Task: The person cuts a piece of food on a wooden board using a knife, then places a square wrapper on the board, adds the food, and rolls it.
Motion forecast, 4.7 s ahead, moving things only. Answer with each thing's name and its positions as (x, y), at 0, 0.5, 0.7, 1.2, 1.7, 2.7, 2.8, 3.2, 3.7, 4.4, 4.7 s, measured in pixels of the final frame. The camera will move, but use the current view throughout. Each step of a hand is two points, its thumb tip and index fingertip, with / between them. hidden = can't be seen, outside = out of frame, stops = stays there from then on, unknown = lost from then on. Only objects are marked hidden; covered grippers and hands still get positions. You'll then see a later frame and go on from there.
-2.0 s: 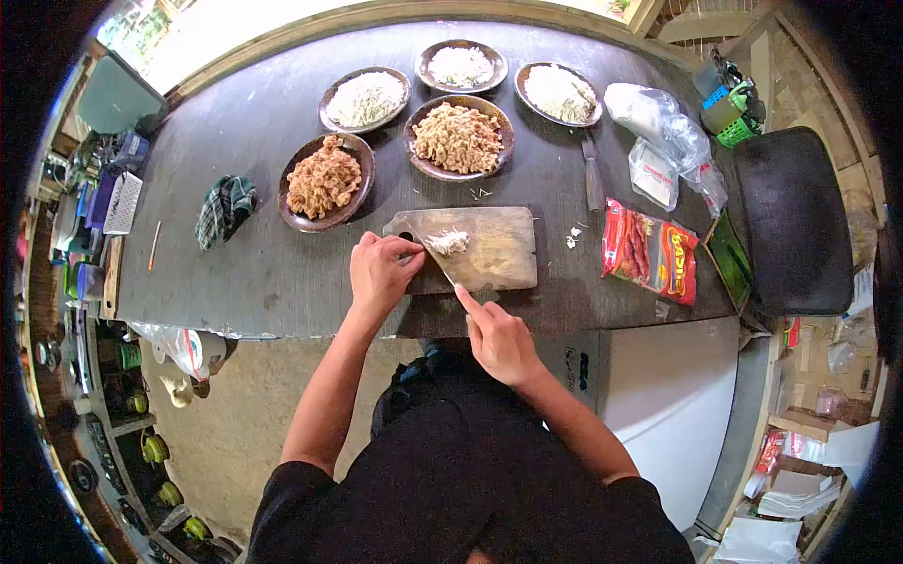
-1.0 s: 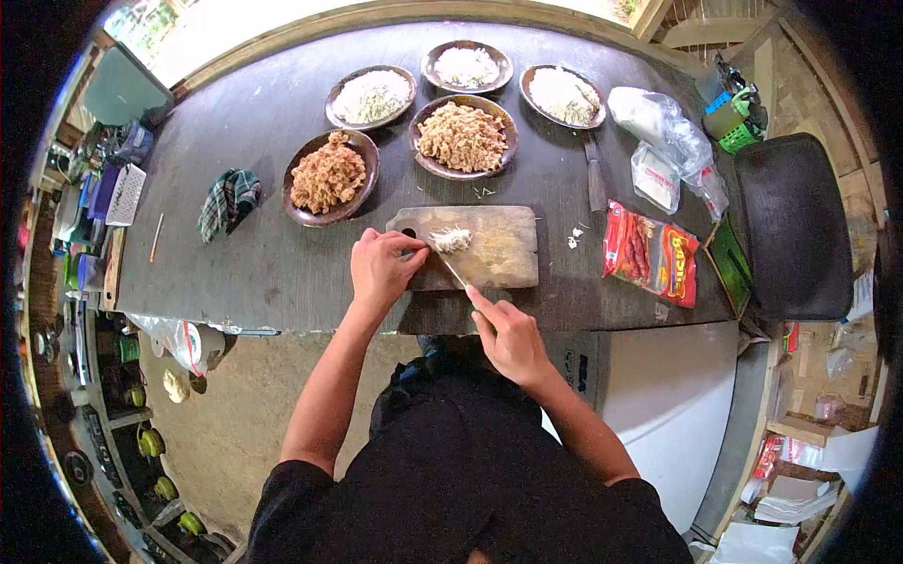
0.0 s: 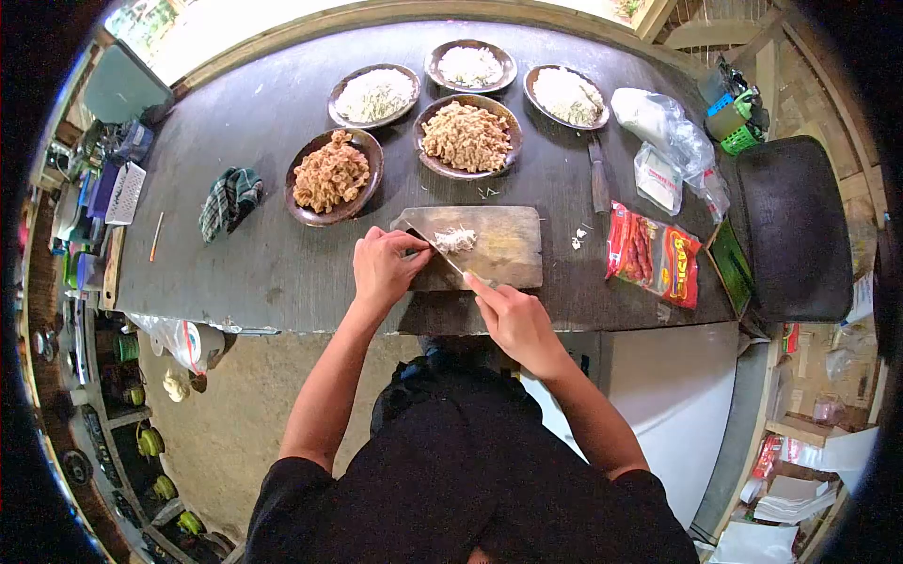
right hand: (479, 303)/(467, 274) (482, 318)/(471, 286) (476, 313)/(465, 282) (476, 320)/(468, 288) (477, 319)/(470, 285) (473, 313)/(464, 281) (474, 308)/(466, 276) (480, 305)/(468, 273) (476, 321)/(467, 288) (475, 322)/(467, 288) (473, 314)/(465, 282)

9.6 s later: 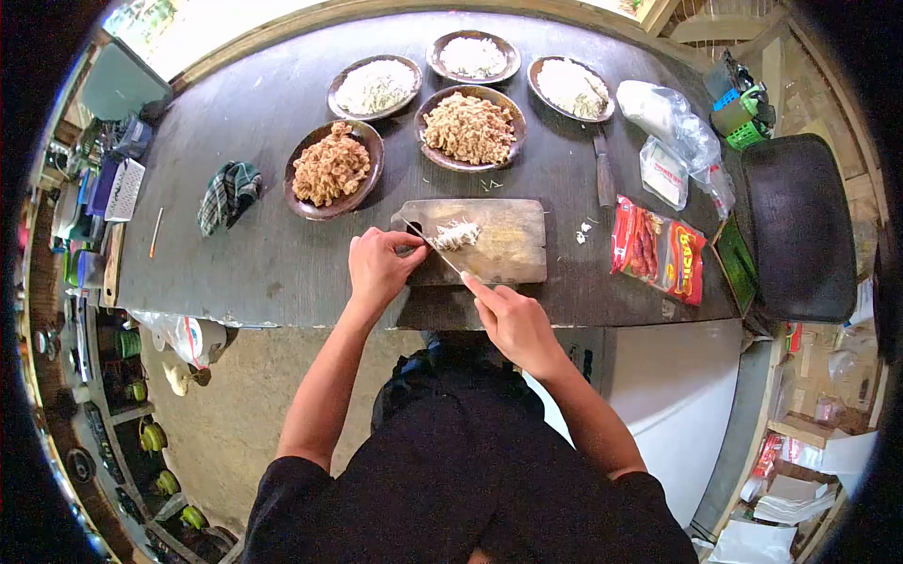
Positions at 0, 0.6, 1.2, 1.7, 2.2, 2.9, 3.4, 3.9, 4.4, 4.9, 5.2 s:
green-handled kitchen knife: (453, 266) (455, 271) (455, 273) (455, 268) (448, 267) (500, 275) (472, 276) (474, 273) (469, 269) (474, 278) (467, 271)
pile of thin white food slices: (457, 234) (457, 234) (457, 234) (457, 234) (457, 234) (489, 233) stops
left hand: (424, 250)/(416, 242) (421, 250)/(414, 241) (422, 249)/(416, 239) (423, 251)/(415, 242) (422, 249)/(416, 244) (442, 251)/(436, 245) stops
right hand: (479, 305)/(466, 273) (478, 311)/(467, 278) (478, 311)/(469, 277) (475, 309)/(465, 275) (471, 310)/(461, 276) (506, 317)/(511, 277) (488, 326)/(484, 285) (489, 319)/(486, 280) (487, 317)/(480, 280) (488, 325)/(485, 285) (483, 316)/(478, 278)

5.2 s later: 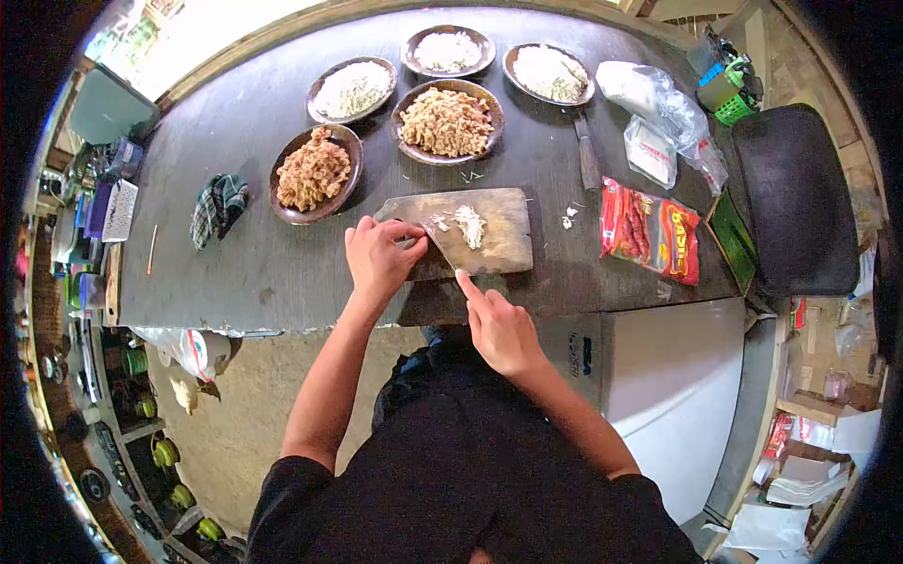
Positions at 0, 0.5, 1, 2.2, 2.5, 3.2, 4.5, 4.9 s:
right hand: (470, 308)/(461, 270) (474, 312)/(464, 274) (483, 293)/(472, 262) (470, 303)/(462, 265) stops

